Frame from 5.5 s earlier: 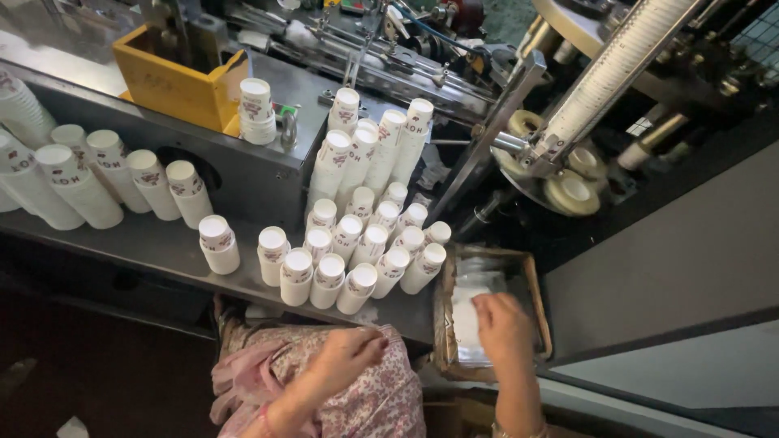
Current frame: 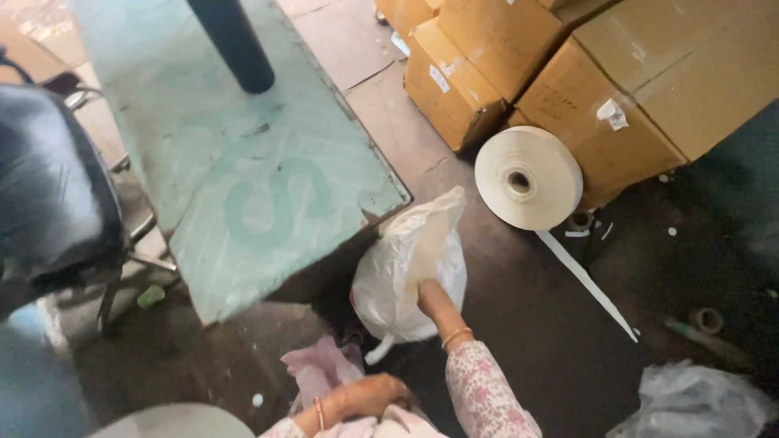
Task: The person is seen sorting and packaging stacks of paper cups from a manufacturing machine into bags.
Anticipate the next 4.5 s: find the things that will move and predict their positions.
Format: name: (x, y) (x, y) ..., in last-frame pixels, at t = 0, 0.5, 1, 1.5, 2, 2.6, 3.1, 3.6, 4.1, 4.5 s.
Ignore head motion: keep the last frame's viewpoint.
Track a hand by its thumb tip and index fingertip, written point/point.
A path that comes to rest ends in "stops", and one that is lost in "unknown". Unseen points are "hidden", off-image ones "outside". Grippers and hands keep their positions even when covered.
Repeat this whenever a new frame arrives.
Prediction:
clear plastic bag: hidden hidden hidden (461, 313) (442, 353) (438, 342) (440, 334) (417, 297) (437, 309) (420, 325)
stack of clear plastic packing sleeves: hidden hidden hidden (443, 338) (438, 355) hidden hidden hidden hidden (450, 343)
right hand: (424, 300)/(421, 300) (418, 319)/(420, 318) (428, 333)/(432, 335) (449, 361)/(451, 361) (474, 375)/(464, 363) (424, 337)/(422, 313) (408, 353)/(405, 330) (407, 358)/(402, 340) (436, 342)/(425, 323) (444, 353)/(448, 317)

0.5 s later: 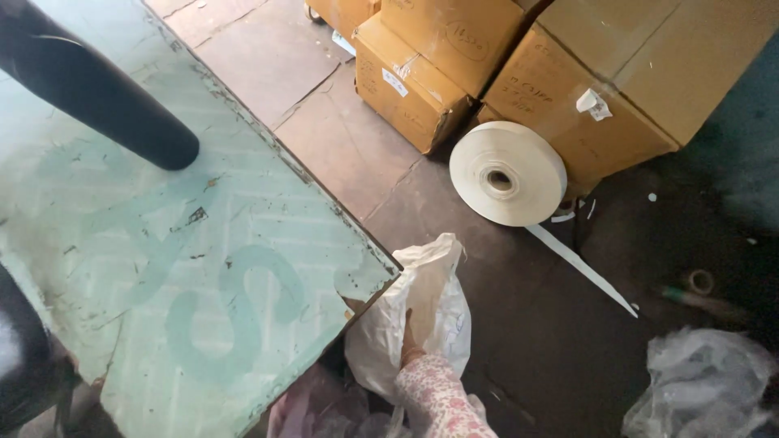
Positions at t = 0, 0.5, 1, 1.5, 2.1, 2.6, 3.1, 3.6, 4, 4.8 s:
clear plastic bag: hidden hidden (455, 314) (442, 359) (434, 342) (435, 335) (403, 298) (426, 306) (412, 325) (375, 331)
stack of clear plastic packing sleeves: hidden hidden (440, 344) (438, 362) hidden hidden hidden hidden (447, 341) (459, 394)
right hand: (407, 312)/(409, 310) (420, 324)/(424, 325) (452, 371)/(454, 369) (480, 379)/(467, 368) (419, 336)/(412, 311) (405, 356)/(398, 333) (404, 359)/(396, 341) (431, 338)/(417, 320) (443, 353)/(440, 314) (505, 405)/(491, 355)

